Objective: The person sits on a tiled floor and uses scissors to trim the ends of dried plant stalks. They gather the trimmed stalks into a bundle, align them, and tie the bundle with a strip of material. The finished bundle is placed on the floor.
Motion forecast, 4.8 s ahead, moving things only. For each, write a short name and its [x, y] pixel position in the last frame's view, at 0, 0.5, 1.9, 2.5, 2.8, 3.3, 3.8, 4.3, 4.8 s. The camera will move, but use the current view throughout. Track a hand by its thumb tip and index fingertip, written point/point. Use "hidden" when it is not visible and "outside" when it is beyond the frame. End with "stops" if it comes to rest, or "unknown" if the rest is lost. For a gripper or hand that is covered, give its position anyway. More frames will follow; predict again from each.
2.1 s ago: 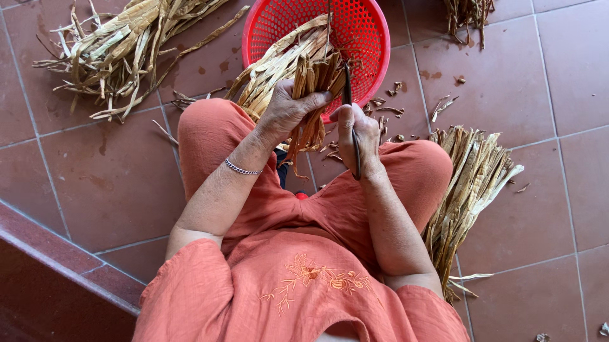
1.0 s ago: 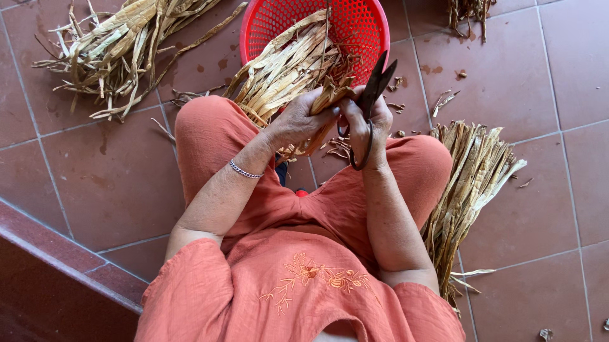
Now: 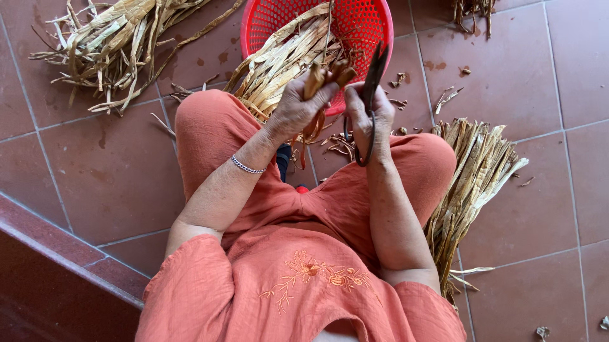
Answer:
black metal scissors: [368, 100] [347, 111] [347, 107] [400, 98] [394, 116] [360, 135] [346, 131] [328, 98] [377, 91]
bundle of dried stalks: [314, 97] [311, 95] [309, 93] [245, 78] [186, 13] [252, 33] [251, 15] [305, 57] [292, 73]
left hand: [334, 89]/[337, 84] [327, 81]/[332, 85] [324, 81]/[329, 94] [272, 64]/[255, 37] [201, 2]/outside [259, 39]/[253, 31] [254, 28]/[241, 18] [284, 91]/[271, 90] [251, 79]/[248, 68]
right hand: [350, 90]/[349, 91] [341, 100]/[332, 105] [344, 97]/[333, 100] [422, 76]/[389, 80] [385, 104]/[377, 102] [346, 123]/[352, 116] [330, 117]/[339, 112] [310, 90]/[322, 78] [347, 94]/[350, 77]

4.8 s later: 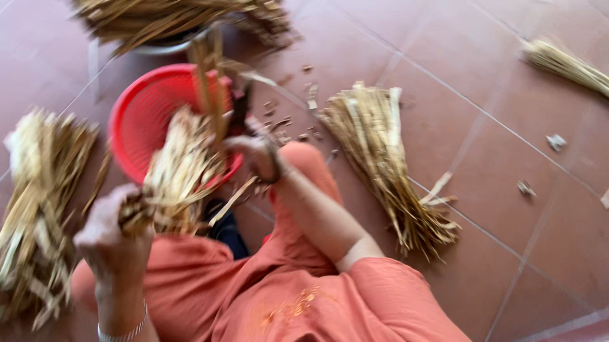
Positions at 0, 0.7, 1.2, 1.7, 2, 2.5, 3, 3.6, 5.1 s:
black metal scissors: [249, 128] [230, 160] [225, 172] [226, 168] [225, 167] [228, 158] [226, 153] [224, 151] [239, 134]
bundle of dried stalks: [171, 166] [169, 162] [160, 175] [181, 178] [180, 177] [183, 178] [184, 178] [189, 175] [201, 176]
left hand: [142, 195]/[133, 189] [164, 139]/[171, 144] [155, 152]/[157, 147] [192, 157]/[189, 156] [192, 157]/[189, 153] [202, 163]/[199, 166] [182, 160]/[183, 151] [195, 163]/[195, 143] [206, 157]/[209, 156]
right hand: [231, 147]/[223, 134] [219, 174]/[214, 164] [210, 179]/[208, 170] [211, 168]/[209, 162] [212, 167]/[215, 167] [220, 156]/[221, 165] [208, 167]/[205, 149] [206, 175]/[207, 147] [222, 147]/[224, 132]

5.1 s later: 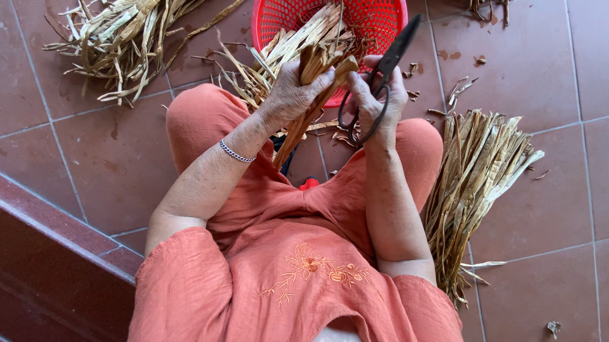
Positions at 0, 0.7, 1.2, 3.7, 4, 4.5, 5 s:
black metal scissors: [379, 78] [341, 94] [337, 95] [291, 101] [295, 143] [300, 181] [331, 118]
bundle of dried stalks: [312, 87] [298, 74] [300, 75] [90, 139] [160, 177] [141, 184] [212, 154]
left hand: [332, 75]/[333, 75] [317, 57]/[320, 46] [319, 57]/[323, 44] outside [30, 186]/[44, 177] [4, 182]/[26, 179] [69, 182]/[52, 188]
right hand: [354, 77]/[367, 64] [331, 92]/[330, 68] [326, 93]/[329, 80] [291, 150]/[266, 116] [289, 176]/[281, 150] [292, 204]/[285, 179] [319, 143]/[312, 120]

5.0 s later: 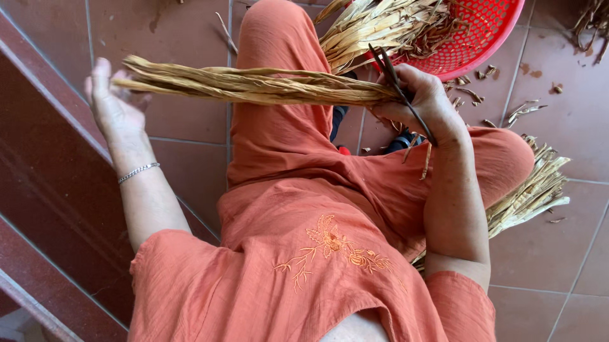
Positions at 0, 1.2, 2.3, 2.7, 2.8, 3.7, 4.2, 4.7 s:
black metal scissors: [400, 92] [425, 107] [362, 98] [369, 102] [390, 96] [355, 98] [345, 92] [397, 90]
bundle of dried stalks: [262, 85] [300, 69] [294, 74] [295, 67] [285, 55] [301, 62] [296, 64] [271, 45]
left hand: [98, 61]/[76, 61] [316, 62]/[320, 79] [317, 73]/[321, 69] [309, 65]/[311, 71] [300, 55]/[301, 64] [311, 64]/[318, 67] [310, 67]/[315, 67] [271, 54]/[278, 56]
right hand: [375, 114]/[379, 87] [419, 101]/[419, 84] [342, 101]/[366, 74] [359, 92]/[363, 85] [374, 91]/[374, 84] [336, 94]/[353, 81] [328, 96]/[348, 77] [419, 84]/[379, 73]

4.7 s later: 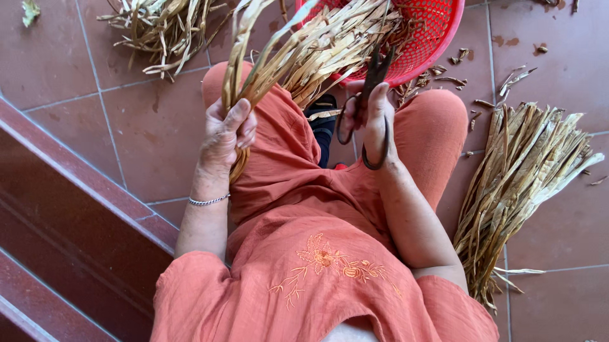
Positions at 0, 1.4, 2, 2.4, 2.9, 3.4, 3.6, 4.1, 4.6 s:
black metal scissors: [369, 100] [377, 91] [378, 97] [323, 121] [344, 100] [372, 90] [380, 93] [357, 111] [360, 109]
bundle of dried stalks: [243, 95] [241, 112] [235, 95] [236, 97] [273, 118] [279, 116] [281, 118] [280, 115] [280, 123]
left hand: [244, 103]/[252, 102] [223, 137]/[236, 132] [208, 108]/[230, 116] [215, 110]/[238, 112] [253, 139]/[261, 137] [255, 140]/[262, 141] [255, 142]/[259, 144] [259, 138]/[263, 139] [260, 151]/[261, 150]
right hand: [385, 89]/[349, 89] [390, 72]/[360, 71] [390, 92]/[354, 89] [321, 114]/[303, 124] [359, 88]/[326, 87] [382, 84]/[353, 77] [397, 79]/[366, 73] [370, 85]/[338, 111] [383, 84]/[336, 100]

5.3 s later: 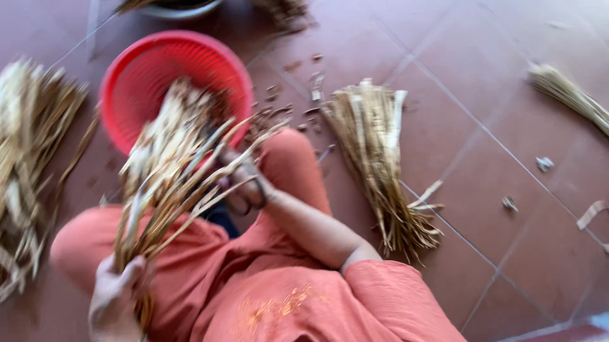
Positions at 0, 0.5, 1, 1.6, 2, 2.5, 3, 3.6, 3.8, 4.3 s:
black metal scissors: [236, 181] [220, 188] [236, 201] [254, 158] [263, 151] [253, 155] [262, 150] [234, 165] [236, 156] [242, 163]
bundle of dried stalks: [157, 223] [137, 196] [113, 164] [110, 193] [113, 188] [119, 191] [123, 191] [151, 209] [163, 228] [177, 246]
right hand: [223, 143]/[211, 170] [193, 179]/[199, 193] [215, 197]/[212, 195] [260, 145]/[236, 147] [272, 136]/[247, 149] [254, 143]/[242, 160] [266, 138]/[245, 150] [240, 148]/[215, 161] [244, 140]/[220, 152] [236, 150]/[224, 161]

